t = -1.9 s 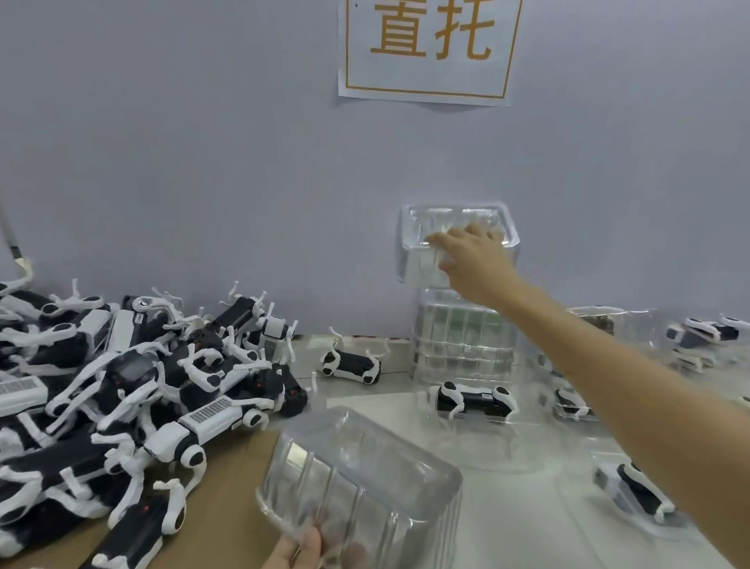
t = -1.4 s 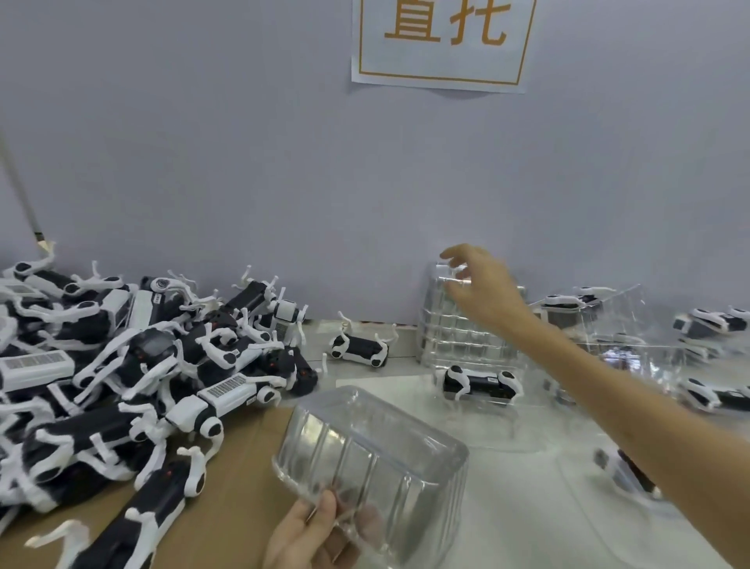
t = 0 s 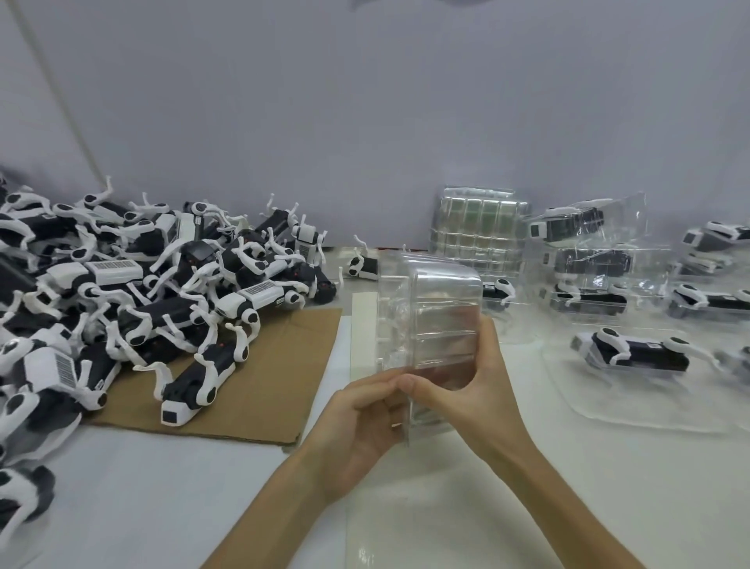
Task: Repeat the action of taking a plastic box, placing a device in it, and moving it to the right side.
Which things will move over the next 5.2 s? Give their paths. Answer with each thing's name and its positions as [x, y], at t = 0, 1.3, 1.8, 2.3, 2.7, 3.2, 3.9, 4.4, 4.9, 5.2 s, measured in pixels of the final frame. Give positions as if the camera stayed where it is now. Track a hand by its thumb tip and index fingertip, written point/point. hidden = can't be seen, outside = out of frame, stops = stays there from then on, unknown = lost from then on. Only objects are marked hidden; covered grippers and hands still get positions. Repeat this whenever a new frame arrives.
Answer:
nested clear plastic trays: [429, 340] [418, 337] [431, 331] [416, 334] [406, 333] [420, 332] [406, 336] stops
left hand: [404, 383]/[429, 384] [408, 391]/[434, 371] [412, 384]/[437, 377] [394, 395]/[421, 388] [397, 389]/[431, 374] [402, 383]/[431, 368] [397, 379]/[415, 381] [394, 406]/[412, 407] [396, 393]/[426, 384] [396, 391]/[421, 378]
right hand: [397, 380]/[438, 310] [402, 387]/[460, 287] [414, 376]/[466, 290] [390, 390]/[444, 305] [400, 385]/[435, 309] [411, 379]/[448, 301] [403, 381]/[433, 334] [404, 399]/[432, 346] stops

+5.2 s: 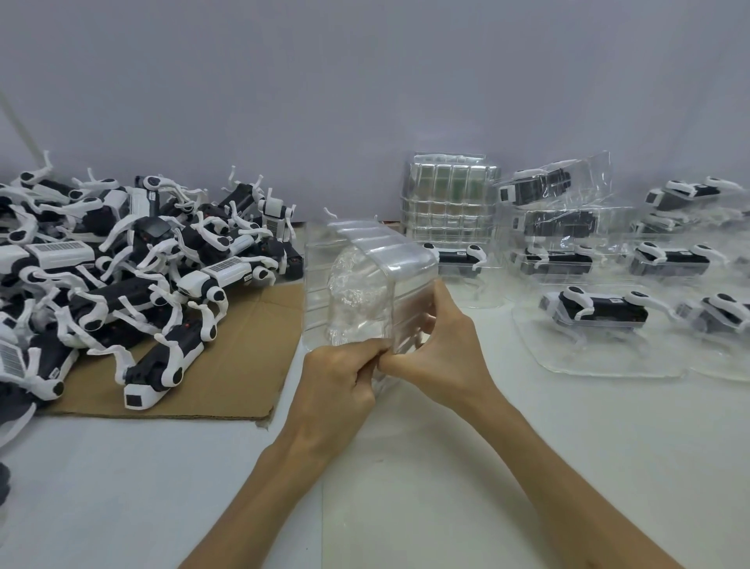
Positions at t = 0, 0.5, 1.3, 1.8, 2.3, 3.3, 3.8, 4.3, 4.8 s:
small stack of clear plastic trays: hidden hidden [437, 266] [417, 281] [415, 285] [394, 166] [438, 129] [456, 148] [456, 148]
nested clear plastic trays: [373, 299] [378, 299] [347, 304] [337, 297] [341, 296] [301, 304] [338, 320] [371, 335] [367, 312]
left hand: [367, 357]/[392, 343] [375, 374]/[399, 376] [375, 359]/[381, 368] [362, 347]/[381, 336] [366, 339]/[374, 337] [285, 303]/[313, 310] unknown
right hand: [379, 361]/[404, 314] [369, 366]/[409, 315] [415, 340]/[434, 298] [386, 332]/[421, 291] [374, 337]/[416, 292] [408, 213]/[418, 160] [454, 144]/[439, 117] [407, 144]/[405, 137] [384, 336]/[383, 324]

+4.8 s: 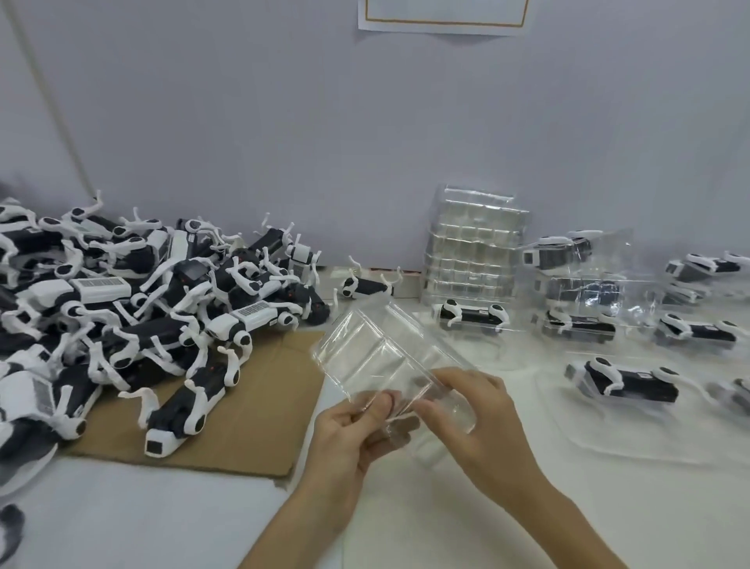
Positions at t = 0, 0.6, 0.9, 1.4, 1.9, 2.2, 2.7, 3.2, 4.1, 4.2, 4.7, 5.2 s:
nested clear plastic trays: [393, 370] [410, 370] [414, 369] [368, 373] [388, 372] [347, 350] stops
clear plastic tray: hidden hidden hidden [542, 314] [511, 316] [429, 426] [418, 478] [429, 454] [420, 468] [421, 477] stops
black and white robot dog: [367, 286] [367, 286] [367, 286] [367, 286] [367, 286] [367, 286] [367, 286] [367, 286] [370, 269] [389, 297] [404, 369] [410, 373]
left hand: [393, 403]/[404, 403] [391, 381]/[422, 378] [398, 380]/[430, 379] [324, 378]/[344, 385] [368, 388]/[392, 416] [316, 364]/[352, 373] [326, 368]/[347, 368] [356, 400]/[366, 382] [354, 401]/[371, 381] [349, 392]/[361, 367] [361, 363]/[363, 336] [348, 355]/[363, 367]
right hand: [418, 404]/[415, 390] [447, 368]/[439, 373] [459, 358]/[452, 366] [539, 328]/[543, 329] [541, 340]/[539, 335] [468, 430]/[460, 422] [454, 418]/[447, 431] [391, 275]/[391, 269] [411, 239]/[403, 250] [438, 261]/[428, 275] [469, 361]/[476, 321] [432, 395]/[437, 336]

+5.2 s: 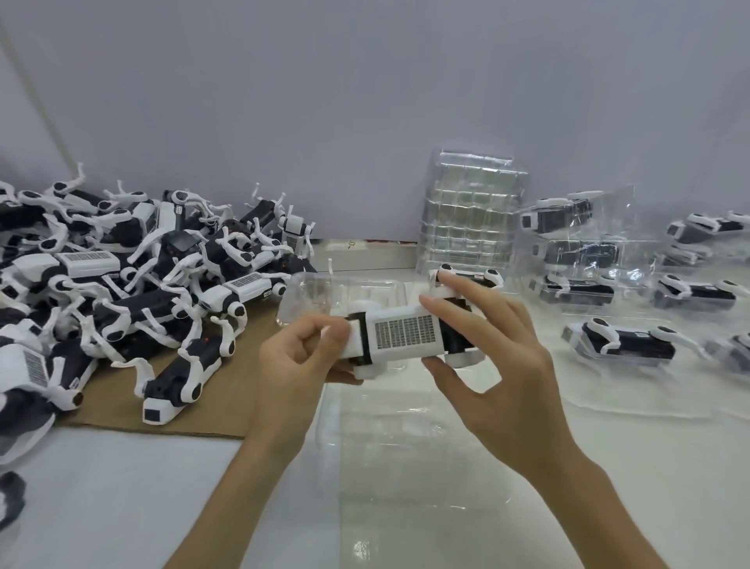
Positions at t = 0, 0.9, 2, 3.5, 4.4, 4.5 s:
clear plastic tray: [416, 440] [413, 425] [420, 413] [460, 390] [629, 370] [638, 372]
black and white robot dog: [404, 334] [407, 356] [417, 387] [459, 364] [634, 341] [645, 344]
clear tray holding a robot dog: [623, 343] [623, 343] [623, 343] [623, 343] outside outside
left hand: [339, 315]/[356, 330] [342, 356]/[362, 341] [373, 360]/[365, 341] [355, 345]/[366, 328] [366, 358]/[376, 343] [366, 359]/[377, 344]
right hand: [426, 355]/[430, 293] [429, 360]/[438, 335] [465, 347]/[477, 386] [410, 399]/[367, 368] [584, 356]/[562, 317] [565, 343]/[546, 301]

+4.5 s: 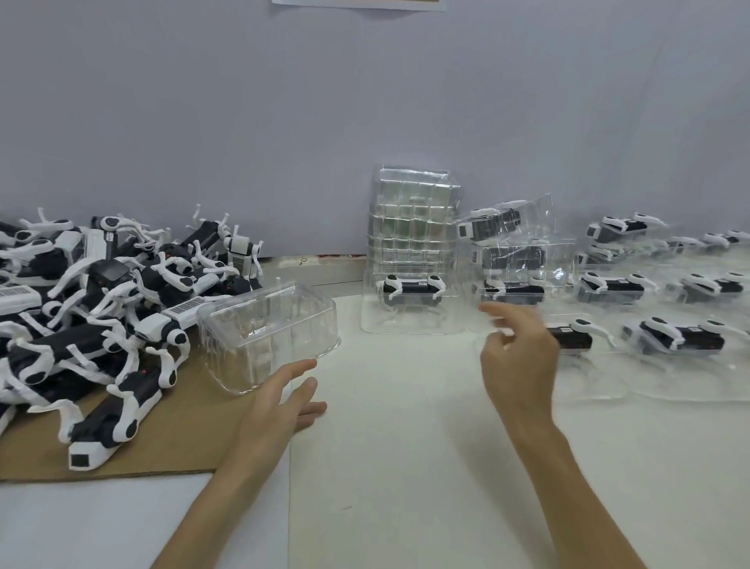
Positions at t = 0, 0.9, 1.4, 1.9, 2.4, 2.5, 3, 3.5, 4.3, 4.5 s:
clear plastic tray: [557, 364] [683, 360] [644, 355] stops
black and white robot dog: [560, 338] [680, 334] [649, 332] stops
clear tray holding a robot dog: [411, 287] [411, 287] [411, 287] [408, 291] [484, 335] [494, 338] [421, 286] [483, 281] [550, 280] [598, 280]
clear tray holding a robot dog: [490, 224] [490, 224] [490, 224] [490, 224] [490, 224] [490, 224] [490, 224] [555, 221] [568, 219] [568, 227]
clear tray holding a robot dog: [510, 257] [510, 257] [510, 257] [510, 257] [510, 257] [510, 257] [510, 257] [578, 254] [653, 251] [694, 252]
clear tray holding a robot dog: [510, 291] [510, 291] [510, 291] [510, 291] [510, 291] [510, 291] [510, 291] [581, 288] [649, 289] [689, 288]
clear tray holding a robot dog: [677, 337] outside hidden hidden hidden hidden hidden hidden hidden hidden
left hand: [311, 376]/[321, 360] [311, 383]/[322, 365] [312, 387]/[321, 366] [309, 388]/[317, 367] [312, 392]/[321, 373] [316, 395]/[326, 375] [312, 399]/[322, 380] stops
right hand: [496, 343]/[477, 306] [617, 345]/[606, 339] [504, 339]/[493, 335] [401, 312]/[385, 288] [493, 365]/[471, 354] [503, 370]/[480, 358] [429, 298]/[403, 295] [496, 297]/[473, 289] [513, 317]/[511, 282] [555, 318]/[558, 286]

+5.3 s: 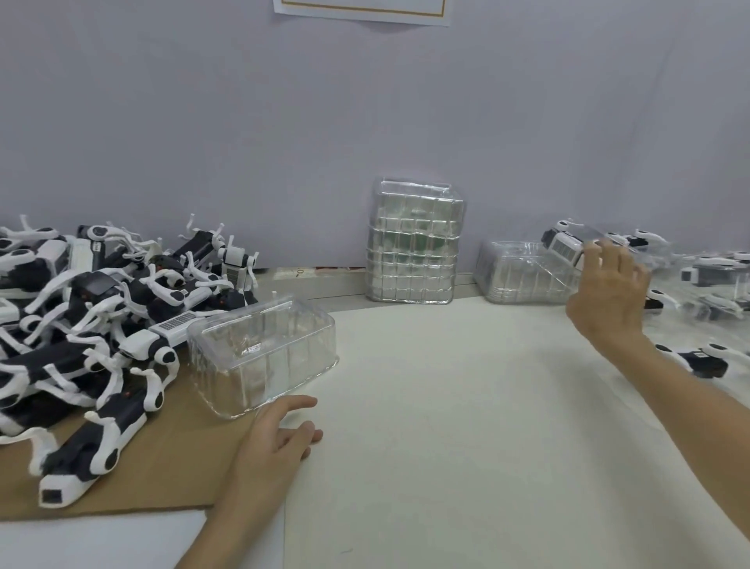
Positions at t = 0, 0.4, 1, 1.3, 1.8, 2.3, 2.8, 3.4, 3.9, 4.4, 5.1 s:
nested clear plastic trays: [264, 354] [264, 354] [264, 354] [264, 354] [264, 354] [269, 355] [328, 363] [325, 374] [335, 367] [460, 330] [455, 316]
clear tray holding a robot dog: [571, 246] [574, 257] [527, 310] [567, 305] stops
clear plastic tray: hidden hidden hidden hidden hidden hidden hidden hidden hidden [282, 358] [312, 374]
left hand: [308, 425]/[322, 407] [310, 425]/[326, 409] [310, 427]/[328, 417] [309, 429]/[327, 416] [309, 426]/[324, 413] [307, 423]/[324, 405] [298, 384]/[317, 399] [325, 388]/[346, 383] [324, 385]/[348, 377] [227, 384]/[236, 384] [260, 399]/[267, 405]
right hand: [594, 298]/[594, 258] [536, 278]/[533, 267] [470, 343]/[462, 324] [505, 333]/[505, 315] [485, 309]/[482, 294] [298, 361]/[294, 341] [352, 379]/[353, 371] [338, 402]/[349, 383] [358, 385]/[362, 369] [461, 366]/[455, 339] [363, 399]/[360, 383]

